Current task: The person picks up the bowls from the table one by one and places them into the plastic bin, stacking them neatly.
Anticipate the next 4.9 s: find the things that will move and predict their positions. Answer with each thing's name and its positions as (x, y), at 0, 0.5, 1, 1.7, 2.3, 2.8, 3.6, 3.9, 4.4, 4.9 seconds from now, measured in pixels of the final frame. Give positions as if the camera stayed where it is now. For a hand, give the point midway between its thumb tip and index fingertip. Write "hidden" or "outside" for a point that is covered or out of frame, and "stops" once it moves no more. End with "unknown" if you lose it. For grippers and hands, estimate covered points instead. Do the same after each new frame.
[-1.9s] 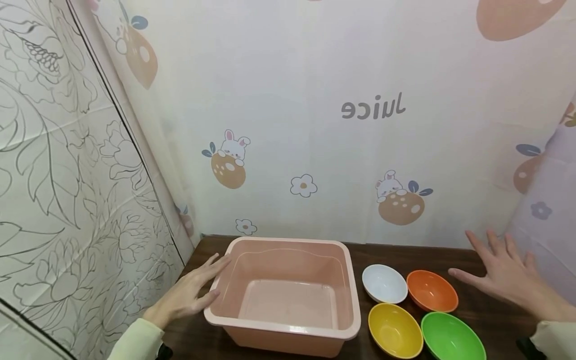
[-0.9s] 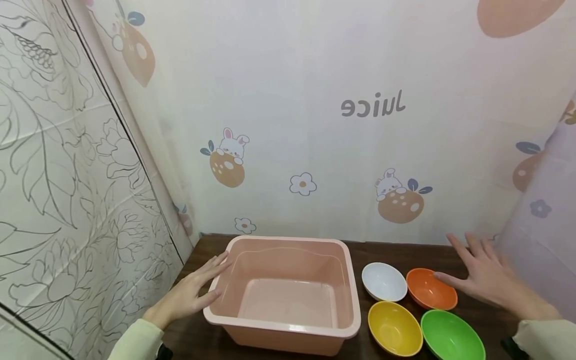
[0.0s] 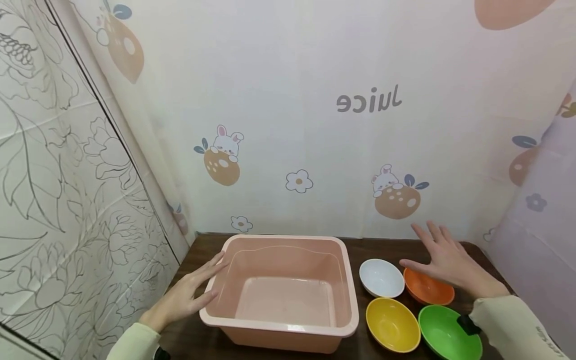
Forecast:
right hand: (418, 244) (409, 251) (397, 257) (383, 262) (376, 268) (373, 274) (372, 279) stops

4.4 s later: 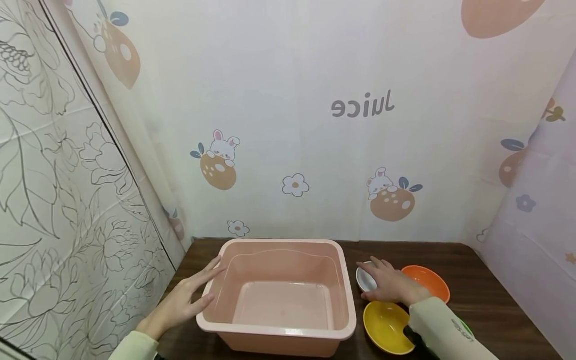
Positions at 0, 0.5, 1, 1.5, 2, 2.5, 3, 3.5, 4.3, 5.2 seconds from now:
white bowl: (377, 280) (377, 280) (376, 279) (373, 274) (370, 262) (368, 243) (359, 230) (341, 226) (309, 225) (281, 241)
right hand: (369, 282) (368, 284) (366, 285) (364, 278) (361, 266) (359, 247) (347, 234) (329, 230) (298, 233) (270, 249)

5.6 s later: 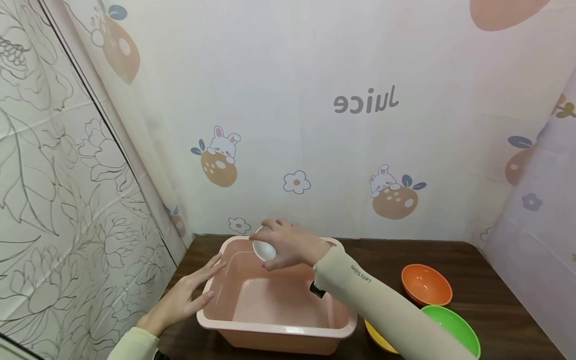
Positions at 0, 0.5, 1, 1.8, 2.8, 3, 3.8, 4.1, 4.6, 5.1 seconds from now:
white bowl: (275, 245) (268, 256) (263, 263) (258, 272) (257, 280) (257, 282) (258, 285) stops
right hand: (263, 254) (258, 266) (252, 275) (250, 284) (246, 295) (246, 296) (249, 300) stops

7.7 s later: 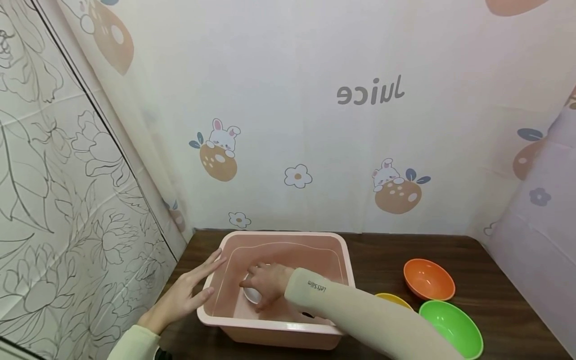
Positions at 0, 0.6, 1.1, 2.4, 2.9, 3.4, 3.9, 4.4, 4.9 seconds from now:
right hand: (253, 302) (255, 299) (257, 302) (304, 271) (332, 263) (364, 257) (386, 260) (398, 266) (408, 279)

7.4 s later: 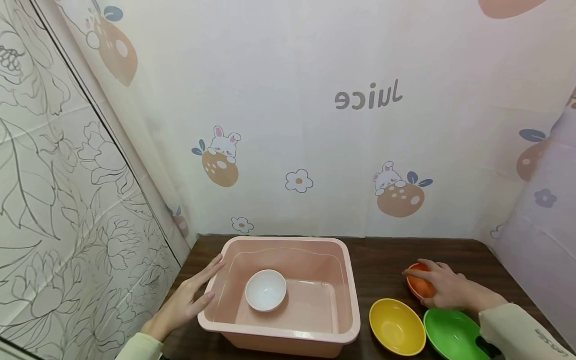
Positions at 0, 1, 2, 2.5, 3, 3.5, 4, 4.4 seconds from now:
orange bowl: (432, 284) (434, 282) (425, 270) (417, 262) (409, 252) (406, 242) (401, 236) (394, 235)
right hand: (424, 290) (426, 286) (417, 278) (407, 270) (400, 260) (396, 250) (391, 243) (385, 244)

